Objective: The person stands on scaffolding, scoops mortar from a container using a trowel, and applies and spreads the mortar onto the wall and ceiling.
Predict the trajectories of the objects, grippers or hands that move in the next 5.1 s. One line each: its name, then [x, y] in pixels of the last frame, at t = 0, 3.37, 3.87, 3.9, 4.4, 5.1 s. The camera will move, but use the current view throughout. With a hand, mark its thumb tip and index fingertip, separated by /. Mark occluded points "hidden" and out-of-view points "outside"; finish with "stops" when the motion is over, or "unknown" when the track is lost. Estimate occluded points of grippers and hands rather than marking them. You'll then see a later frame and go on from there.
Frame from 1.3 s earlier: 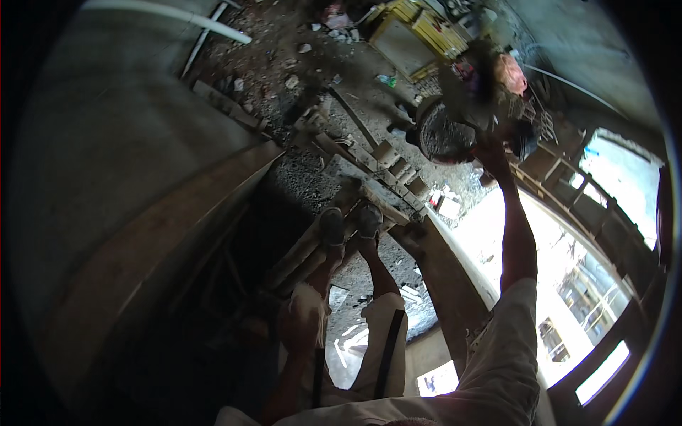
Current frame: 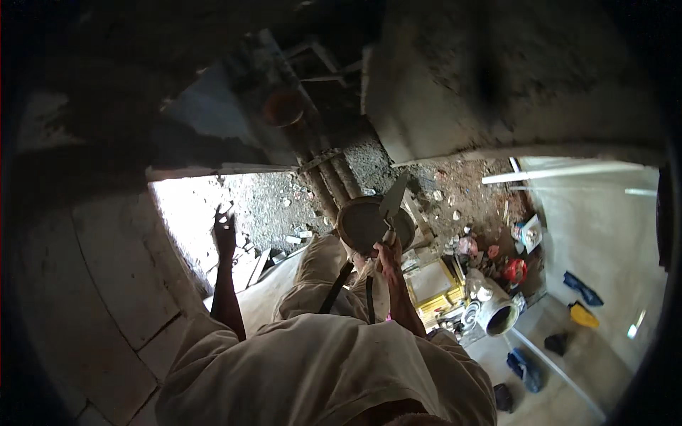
mortar bucket: [371, 226] [313, 187] stops
wooden-handled trowel: [392, 204] [330, 187] [197, 204] [184, 218] [251, 190] [298, 174]
left hand: [234, 217]/[223, 206] [156, 357]/[134, 366] [175, 364]/[163, 361] [175, 378]/[163, 376] [163, 402]/[155, 412] [188, 412]/[176, 423]
right hand: [376, 241]/[384, 232] [354, 196]/[354, 187] [242, 183]/[224, 161] [226, 198]/[205, 175] [47, 98]/[56, 90] [321, 163]/[320, 155]

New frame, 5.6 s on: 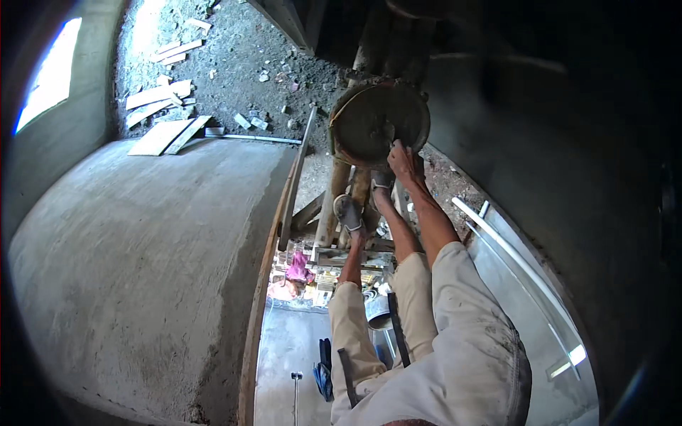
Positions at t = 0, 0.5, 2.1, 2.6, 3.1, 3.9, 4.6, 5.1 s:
wooden-handled trowel: [386, 133] [429, 165] [432, 114] [382, 135] [455, 180] [451, 148] [449, 131] [381, 139]
right hand: [392, 151]/[398, 146] [471, 208]/[477, 191] [466, 146]/[464, 130] [393, 151]/[396, 144] [507, 225]/[513, 202] unknown

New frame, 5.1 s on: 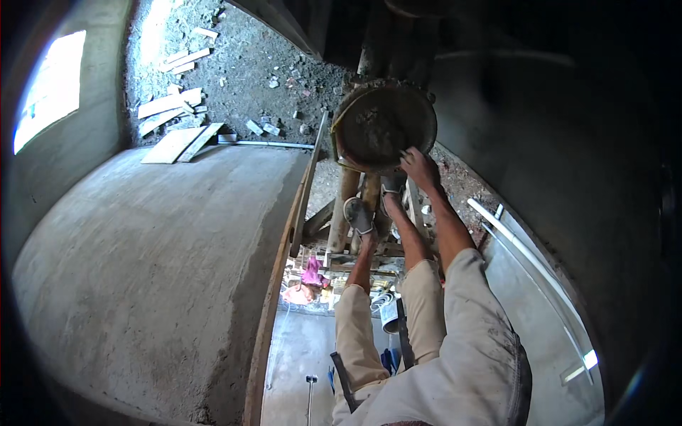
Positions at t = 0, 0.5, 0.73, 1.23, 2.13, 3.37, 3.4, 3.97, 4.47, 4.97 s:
wooden-handled trowel: [389, 144] [472, 223] hidden hidden hidden hidden hidden hidden hidden hidden
right hand: [400, 158]/[406, 151] [534, 267]/[543, 245] unknown

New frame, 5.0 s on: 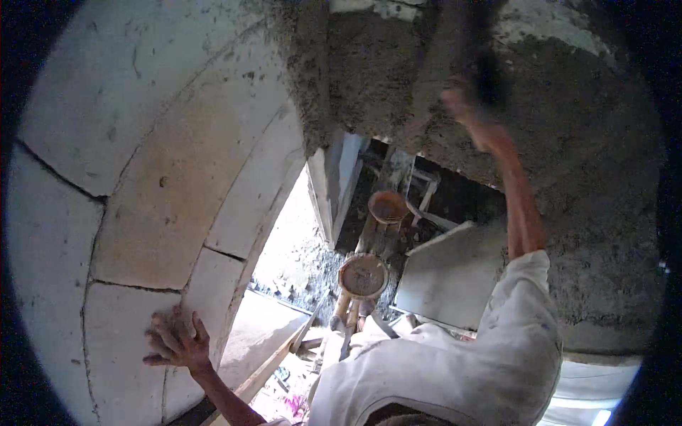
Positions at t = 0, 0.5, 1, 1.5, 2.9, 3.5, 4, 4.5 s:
wooden-handled trowel: [382, 207] [384, 286] [363, 285] [371, 278] [469, 224] [360, 283] [370, 280] [247, 227]
left hand: [189, 312]/[171, 308] [168, 328]/[146, 320] unknown
right hand: [447, 105]/[446, 100] [399, 298]/[401, 292] [365, 294]/[369, 291] [389, 294]/[391, 290] [469, 248]/[471, 243] [366, 289]/[368, 286] [387, 294]/[389, 289] [388, 215]/[375, 185]

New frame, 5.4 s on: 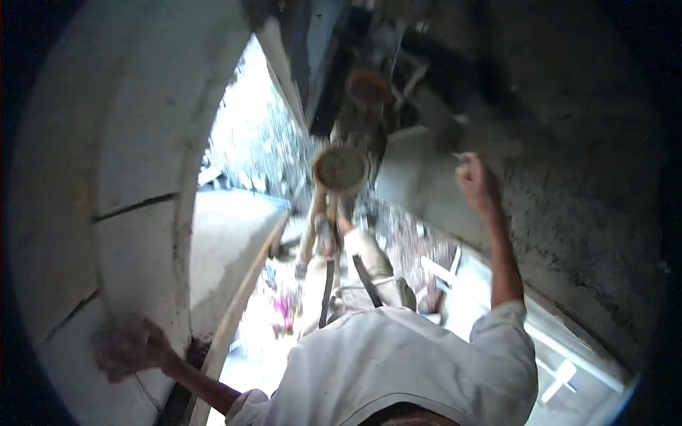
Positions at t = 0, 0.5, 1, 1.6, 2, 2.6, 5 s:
wooden-handled trowel: [440, 124] [354, 177] [353, 182] hidden hidden outside [359, 179]
right hand: [463, 165]/[467, 152] [361, 185]/[363, 182] [372, 200]/[376, 192] unknown

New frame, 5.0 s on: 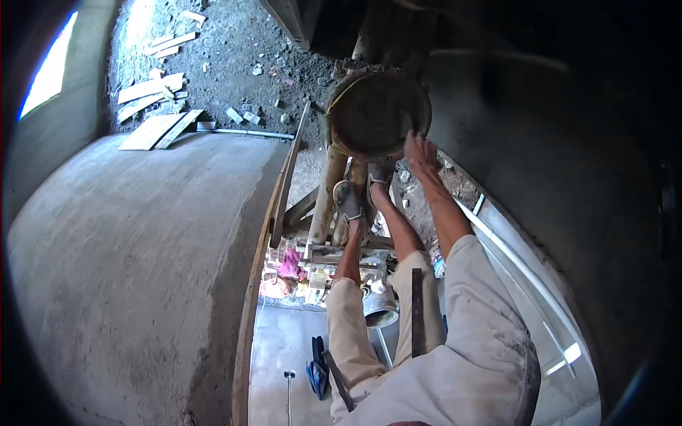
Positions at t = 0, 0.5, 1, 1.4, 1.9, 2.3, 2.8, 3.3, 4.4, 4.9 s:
wooden-handled trowel: [404, 124] [397, 141] hidden hidden outside [478, 180] [387, 119] [417, 140] hidden [503, 184]
right hand: [410, 142]/[414, 135] [419, 168]/[426, 163] unknown

